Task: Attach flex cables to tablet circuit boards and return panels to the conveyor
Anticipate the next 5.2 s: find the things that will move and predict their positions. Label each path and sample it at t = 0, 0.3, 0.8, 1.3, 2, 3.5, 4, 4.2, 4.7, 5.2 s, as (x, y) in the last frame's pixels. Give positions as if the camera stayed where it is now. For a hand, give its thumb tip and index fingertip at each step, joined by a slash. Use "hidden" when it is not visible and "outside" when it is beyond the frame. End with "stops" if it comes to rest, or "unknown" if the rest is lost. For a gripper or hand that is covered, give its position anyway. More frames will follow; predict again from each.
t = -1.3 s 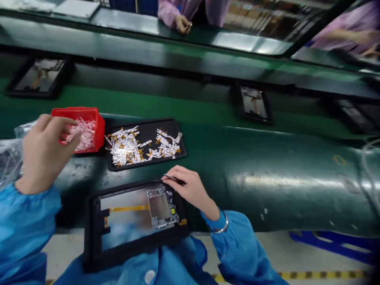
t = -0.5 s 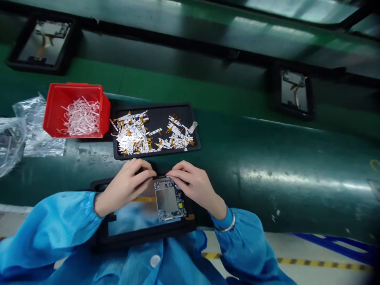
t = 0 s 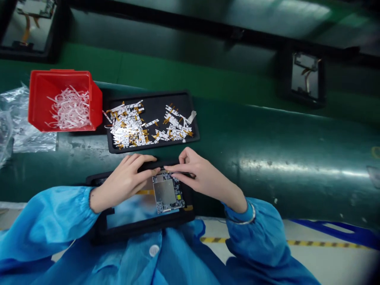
metal tweezers: (181, 173) (197, 163) (189, 155) (190, 154) (192, 154) (206, 221) (205, 226) (197, 231) (189, 228) (189, 228)
white flex cable with orange tab: (163, 169) (168, 169) (169, 171) stops
left hand: (147, 175)/(159, 172) (155, 175)/(170, 168) (157, 175)/(169, 168) (158, 183)/(168, 177) (158, 182)/(169, 174) (160, 191)/(170, 181) (182, 209)/(178, 200) (182, 201)/(178, 202) (169, 196)/(167, 198) (169, 202)/(171, 203)
right hand: (173, 174)/(164, 172) (191, 152)/(189, 165) (176, 161)/(186, 153) (178, 159)/(188, 153) (177, 162)/(188, 155) (194, 213)/(195, 216) (191, 214)/(191, 217) (188, 219)/(181, 216) (186, 219)/(178, 215) (185, 217)/(179, 215)

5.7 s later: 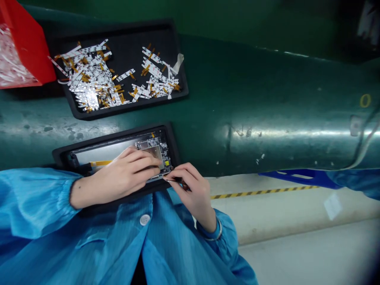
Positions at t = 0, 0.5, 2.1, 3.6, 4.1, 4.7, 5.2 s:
tablet panel in black tray: (119, 165) (119, 165) hidden outside outside stops
metal tweezers: (180, 183) (179, 183) (241, 144) (283, 17) (247, 31) (157, 60) (151, 66)
right hand: (168, 176)/(167, 178) (168, 175)/(167, 179) (245, 134)/(231, 140) outside (240, 8)/(231, 7) (146, 72)/(147, 73) (119, 76)/(116, 75)

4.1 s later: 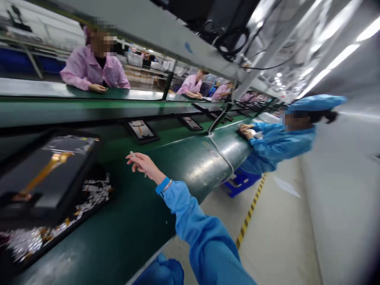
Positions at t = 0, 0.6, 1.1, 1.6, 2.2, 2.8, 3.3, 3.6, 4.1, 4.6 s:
metal tweezers: (137, 162) (102, 185) (98, 192) (93, 201) (105, 205) (107, 215) (117, 211) (122, 223) (121, 225) (120, 221)
white flex cable with orange tab: hidden hidden hidden (84, 204) (95, 207) (96, 224) (97, 231) (109, 234) (105, 237) (109, 235)
right hand: (130, 159)/(127, 159) (96, 194)/(97, 194) (77, 204)/(74, 205) (82, 211)/(90, 209) (88, 210)/(98, 207) (91, 234)/(93, 228) (105, 227)/(106, 227) (112, 227)/(111, 231) (110, 230)/(110, 232) (113, 227)/(110, 231)

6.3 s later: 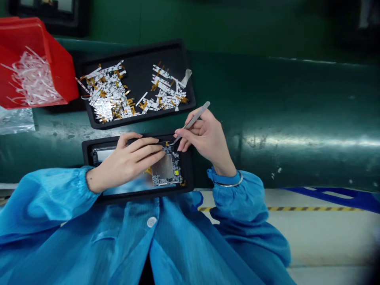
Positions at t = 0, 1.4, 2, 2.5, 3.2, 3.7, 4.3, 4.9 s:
metal tweezers: (191, 123) (201, 211) (190, 207) (196, 201) (203, 203) (190, 200) (181, 198) (177, 192)
left hand: (153, 160)/(167, 155) (154, 160)/(171, 154) (155, 159)/(171, 152) (152, 161)/(172, 156) (183, 182)/(181, 184) (177, 180)/(178, 180) (168, 175)/(172, 178) (165, 178)/(169, 182)
right hand: (173, 130)/(188, 124) (190, 202)/(185, 190) (183, 198)/(185, 185) (185, 194)/(177, 189) (188, 194)/(190, 193) (184, 190)/(178, 188) (183, 192)/(176, 190) (181, 189)/(177, 187)

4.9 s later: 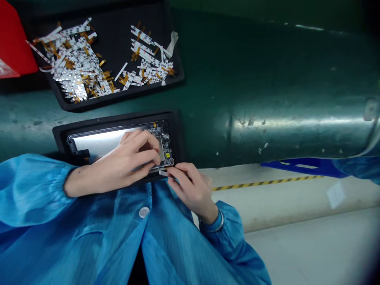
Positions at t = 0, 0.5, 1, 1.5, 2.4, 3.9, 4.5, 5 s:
metal tweezers: (169, 176) (168, 175) (170, 175) (181, 181) (179, 177) hidden (170, 182) (170, 179)
left hand: (153, 162)/(158, 165) (152, 162)/(158, 163) (150, 166)/(163, 166) (153, 165)/(166, 164) (153, 167)/(165, 169) (170, 161)/(165, 161) (144, 161)/(145, 157) (146, 164)/(149, 161)

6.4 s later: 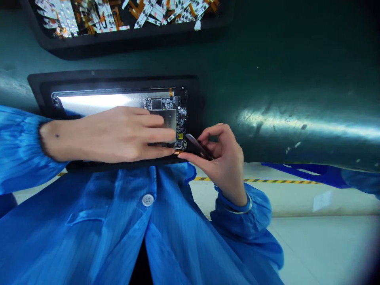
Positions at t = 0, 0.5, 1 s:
tablet panel in black tray: (120, 120) (145, 112) (177, 101)
metal tweezers: (199, 146) (239, 132) (317, 122)
right hand: (177, 154)/(199, 143) (223, 134)/(232, 128) (324, 108)/(300, 115)

